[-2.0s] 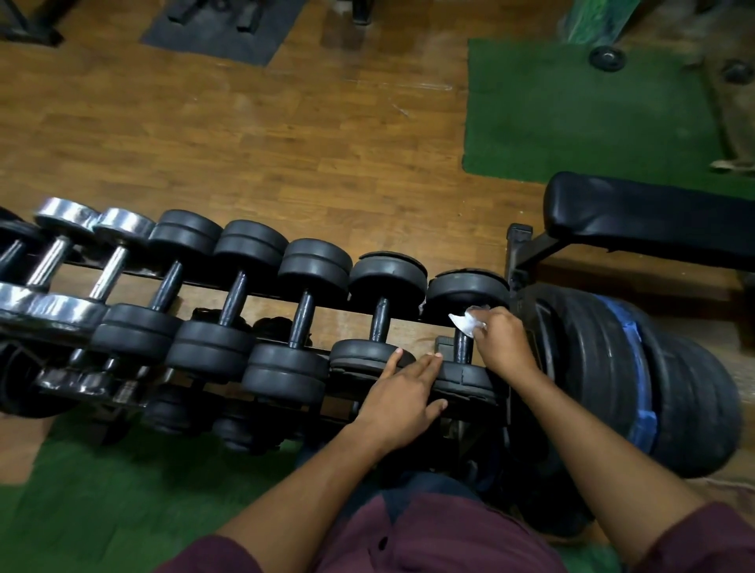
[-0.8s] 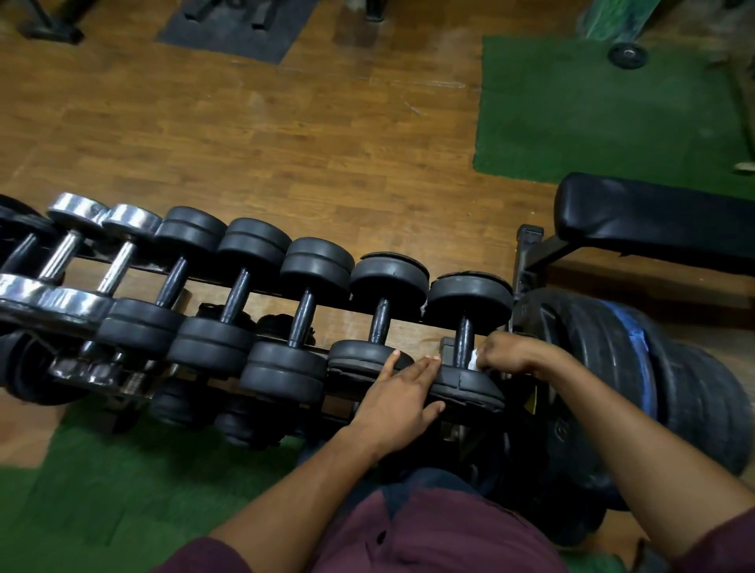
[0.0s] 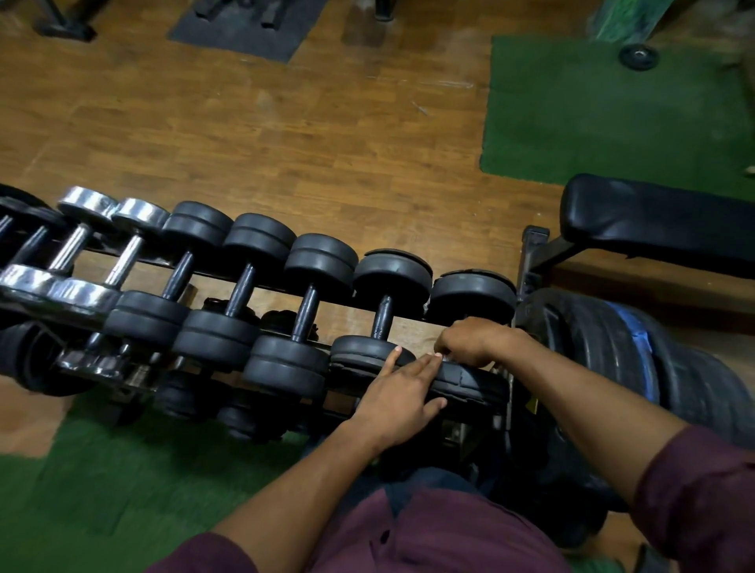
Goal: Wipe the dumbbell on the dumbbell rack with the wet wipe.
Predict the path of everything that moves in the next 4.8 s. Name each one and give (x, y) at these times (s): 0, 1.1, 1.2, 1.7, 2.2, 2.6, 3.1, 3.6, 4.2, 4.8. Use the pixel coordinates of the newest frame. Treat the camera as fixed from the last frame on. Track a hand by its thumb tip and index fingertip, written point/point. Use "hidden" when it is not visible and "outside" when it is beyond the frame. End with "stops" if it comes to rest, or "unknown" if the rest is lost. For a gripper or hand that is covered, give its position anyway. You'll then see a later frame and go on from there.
white wet wipe: hidden (460, 356) (453, 337) (484, 322) (472, 318) (371, 352) (140, 423) outside outside outside
left hand: (445, 393)/(438, 344) (444, 393)/(441, 345) (445, 393)/(441, 344) (444, 392)/(440, 345) (435, 394)/(432, 347) (329, 434)/(312, 377) (91, 514)/(57, 465) outside outside outside
right hand: (452, 353)/(446, 359) (477, 370)/(458, 357) (476, 356)/(459, 343) (480, 331)/(485, 324) (480, 321)/(479, 311) (378, 344)/(374, 346) (146, 426)/(136, 423) (3, 426)/outside outside outside

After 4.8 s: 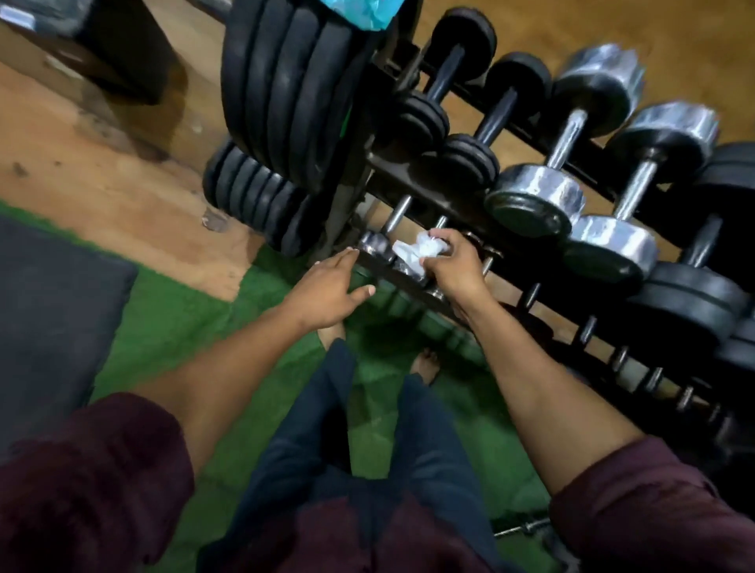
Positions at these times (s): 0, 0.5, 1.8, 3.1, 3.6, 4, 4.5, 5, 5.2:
white wet wipe: (420, 250) (421, 250) (380, 227) (391, 205) (408, 199) (411, 205) (405, 219) (375, 230) (374, 230)
left hand: (372, 288)/(352, 247) (370, 276)/(354, 240) (397, 254)/(362, 227) (400, 252)/(364, 226) (402, 253)/(363, 231) stops
right hand: (426, 266)/(431, 242) (426, 262)/(436, 240) (391, 240)/(381, 233) (398, 220)/(391, 210) (408, 216)/(411, 196) (410, 214)/(412, 204) (405, 224)/(405, 218) (398, 241)/(391, 237) (397, 239)/(389, 236)

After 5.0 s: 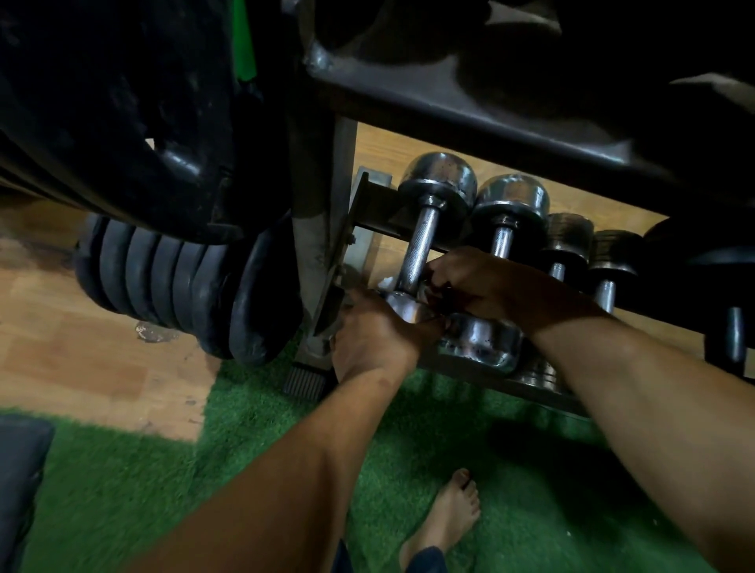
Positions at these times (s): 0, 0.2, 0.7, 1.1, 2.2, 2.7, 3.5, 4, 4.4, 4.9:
white wet wipe: (388, 285) (386, 285) hidden hidden hidden hidden hidden (439, 261) (506, 252) (483, 280)
left hand: (449, 318)/(370, 297) (447, 318)/(372, 298) (449, 320)/(363, 292) (450, 317)/(364, 288) (450, 318)/(368, 288) (451, 319)/(371, 291) (451, 317)/(368, 294) (446, 315)/(361, 283) (447, 322)/(376, 271) (516, 354)/(445, 303)
right hand: (436, 294)/(422, 290) (433, 291)/(416, 289) (434, 293)/(428, 300) (445, 297)/(442, 300) (418, 246)/(407, 256) (405, 278)/(398, 287) (435, 308)/(434, 310) (453, 271)/(441, 253) (519, 252)/(507, 234) (502, 325)/(497, 326)

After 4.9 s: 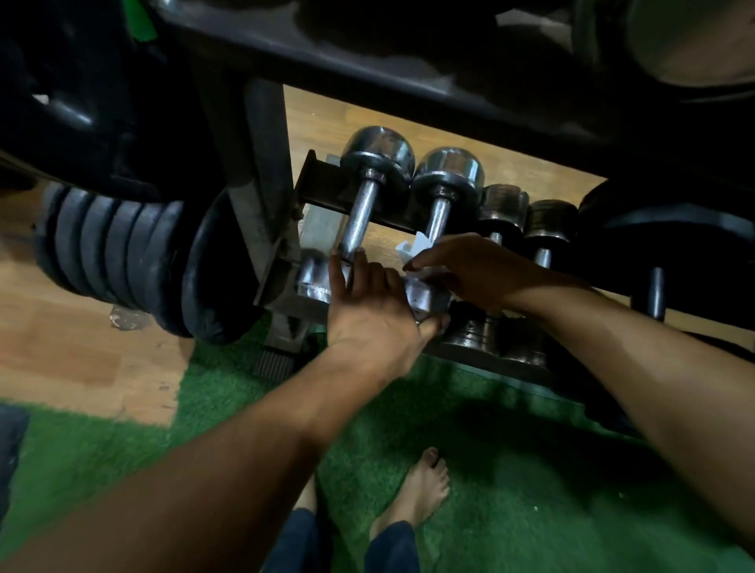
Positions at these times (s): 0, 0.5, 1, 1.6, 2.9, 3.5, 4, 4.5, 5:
white wet wipe: (416, 247) (412, 242) (430, 205) (452, 218) (444, 274) (427, 238) (414, 208) (446, 247) (469, 250)
left hand: (442, 313)/(382, 270) (447, 312)/(385, 266) (445, 312)/(385, 262) (446, 311)/(384, 263) (447, 310)/(385, 263) (447, 310)/(386, 254) (446, 309)/(383, 265) stops
right hand: (436, 290)/(430, 291) (429, 257)/(421, 258) (426, 213)/(433, 214) (454, 232)/(448, 230) (444, 265)/(451, 281) (421, 268)/(427, 276) (428, 210)/(426, 208) (455, 253)/(446, 256) (451, 287)/(443, 294)

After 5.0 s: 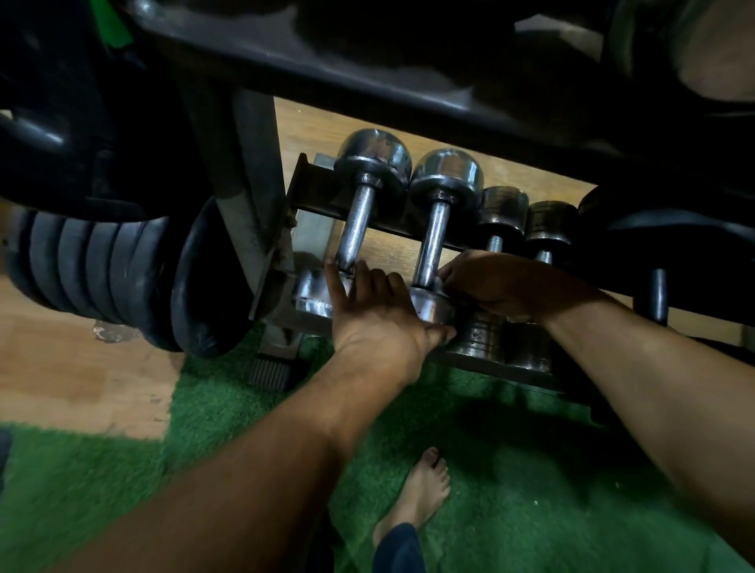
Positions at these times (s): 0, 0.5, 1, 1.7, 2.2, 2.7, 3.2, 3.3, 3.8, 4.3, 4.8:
white wet wipe: (470, 255) (498, 259) (474, 293) (472, 293) (480, 290) (493, 274) (497, 261) (501, 259) (494, 291) (493, 307) (515, 282)
left hand: (449, 320)/(382, 275) (448, 321)/(382, 277) (511, 404)/(495, 326) (492, 409)/(485, 326) (501, 419)/(487, 328) (532, 412)/(490, 326) (527, 405)/(487, 327) (524, 401)/(486, 328) (518, 398)/(483, 329) (517, 397)/(483, 328) (522, 401)/(489, 323)
right hand: (452, 294)/(445, 300) (506, 258)/(516, 274) (492, 303)/(466, 291) (471, 300)/(474, 299) (481, 292)/(475, 290) (482, 276)/(473, 284) (504, 269)/(492, 260) (515, 271)/(504, 260) (510, 293)/(501, 291) (504, 302)/(507, 305) (528, 286)/(529, 292)

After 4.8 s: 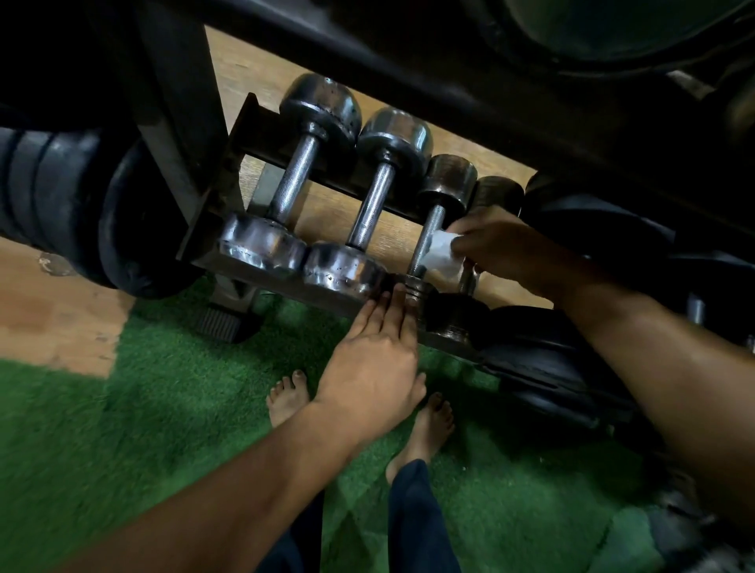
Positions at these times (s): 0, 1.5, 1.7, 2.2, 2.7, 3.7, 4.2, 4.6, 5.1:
white wet wipe: (441, 252) (493, 274) (488, 252) (493, 249) (487, 276) (507, 281) (616, 278) (599, 290) (592, 279)
left hand: (428, 365)/(409, 289) (460, 379)/(460, 305) (460, 378)/(459, 305) (461, 375)/(459, 305) (463, 374)/(460, 305) (480, 369)/(461, 305) (596, 361)/(526, 303) (605, 355)/(522, 294) (612, 365)/(527, 296)
right hand: (453, 257)/(452, 263) (478, 286)/(478, 290) (486, 253)/(492, 255) (494, 250)/(491, 242) (485, 298)/(480, 291) (523, 282)/(517, 288) (618, 289)/(609, 290) (600, 310)/(594, 305) (588, 297)/(581, 295)

